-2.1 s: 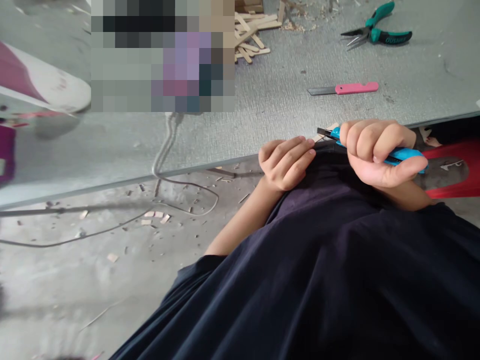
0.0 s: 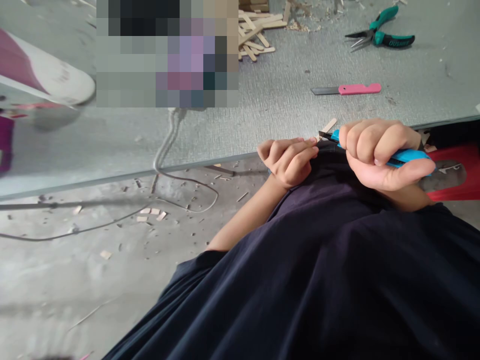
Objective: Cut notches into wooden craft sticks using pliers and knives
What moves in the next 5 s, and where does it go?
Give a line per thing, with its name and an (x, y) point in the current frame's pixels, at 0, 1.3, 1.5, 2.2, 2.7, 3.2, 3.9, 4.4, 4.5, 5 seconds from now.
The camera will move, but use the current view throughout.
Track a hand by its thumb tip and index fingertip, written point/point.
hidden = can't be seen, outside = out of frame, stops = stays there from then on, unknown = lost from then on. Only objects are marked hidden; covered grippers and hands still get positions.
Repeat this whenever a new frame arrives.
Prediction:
blue utility knife: (375, 150) (372, 151) (373, 142) (375, 144) (389, 125) (397, 111) (388, 121) (385, 121) stops
left hand: (310, 151)/(303, 151) (313, 149)/(315, 141) (313, 149)/(316, 141) (316, 149)/(312, 140) (316, 147)/(314, 139) (307, 151)/(312, 137) (323, 152)/(307, 128) stops
right hand: (434, 169)/(382, 165) (388, 146)/(379, 160) (384, 130)/(378, 153) (448, 140)/(380, 148) (463, 63)/(415, 123) (443, 82)/(407, 116) (429, 100)/(391, 128) (437, 97)/(392, 130) (437, 94)/(392, 130) (439, 91)/(392, 128)

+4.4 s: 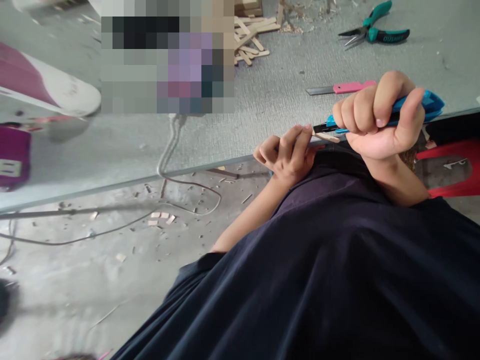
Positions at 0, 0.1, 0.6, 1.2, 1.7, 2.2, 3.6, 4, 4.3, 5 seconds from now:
blue utility knife: (376, 117) (376, 118) (374, 116) (374, 117) (374, 124) (375, 125) (373, 137) (371, 142) (387, 141) (374, 128)
left hand: (321, 147)/(301, 129) (320, 147)/(301, 129) (321, 148)/(301, 128) (319, 149)/(301, 128) (316, 141)/(303, 128) stops
right hand: (421, 91)/(386, 127) (421, 87)/(385, 126) (423, 84)/(386, 124) (442, 69)/(380, 121) (400, 88)/(384, 133) (398, 98)/(385, 130) (433, 131)/(384, 147) (419, 137)/(394, 155) (441, 133)/(402, 151) (409, 107)/(388, 136)

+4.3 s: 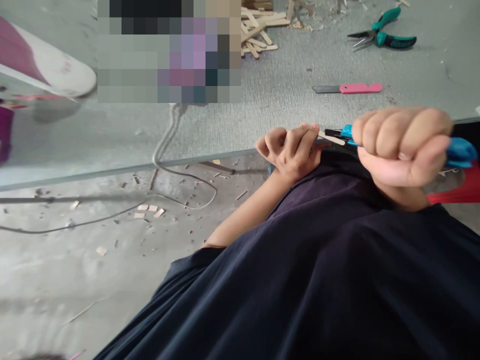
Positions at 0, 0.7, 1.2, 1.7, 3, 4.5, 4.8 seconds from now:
blue utility knife: (396, 143) (384, 129) (384, 130) (385, 132) (389, 137) (379, 140) (372, 149)
right hand: (456, 135)/(407, 155) (425, 109)/(395, 139) (428, 110)/(393, 141) (422, 110)/(394, 145) (419, 121)/(399, 146) (406, 125)/(386, 146) (414, 146)/(381, 158)

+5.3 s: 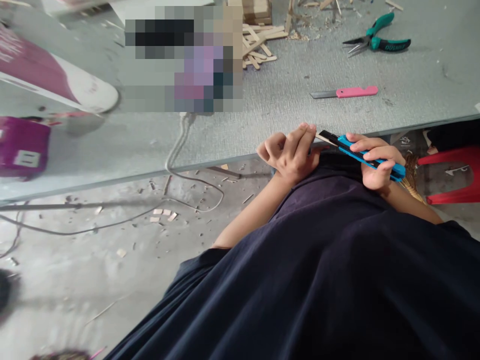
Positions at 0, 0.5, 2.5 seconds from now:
right hand: (389, 163)/(364, 163) (389, 154)/(366, 157) (373, 180)/(357, 169)

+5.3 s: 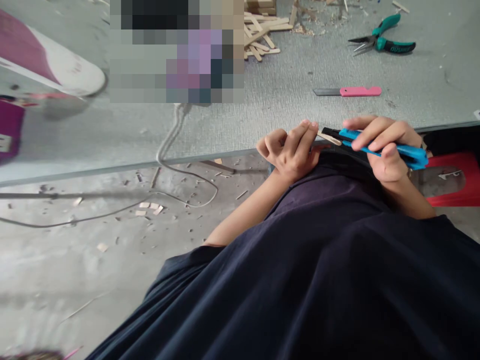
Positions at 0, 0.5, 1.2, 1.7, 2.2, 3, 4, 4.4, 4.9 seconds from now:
blue utility knife: hidden (380, 128) (378, 123) (373, 146) (369, 156) (380, 122) (376, 128) (377, 135) (369, 152)

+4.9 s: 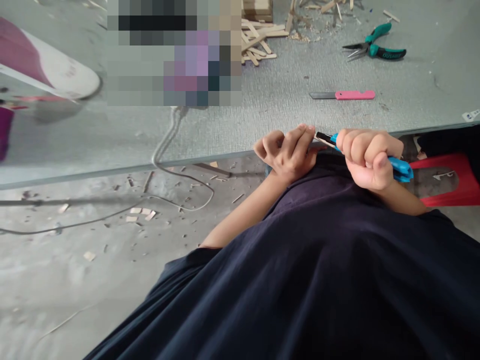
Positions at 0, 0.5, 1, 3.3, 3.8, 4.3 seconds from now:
blue utility knife: (363, 153) (399, 145) (374, 138) hidden (379, 145) (373, 145)
right hand: (377, 159)/(368, 169) (449, 132)/(407, 154) (427, 136)/(375, 148) unknown

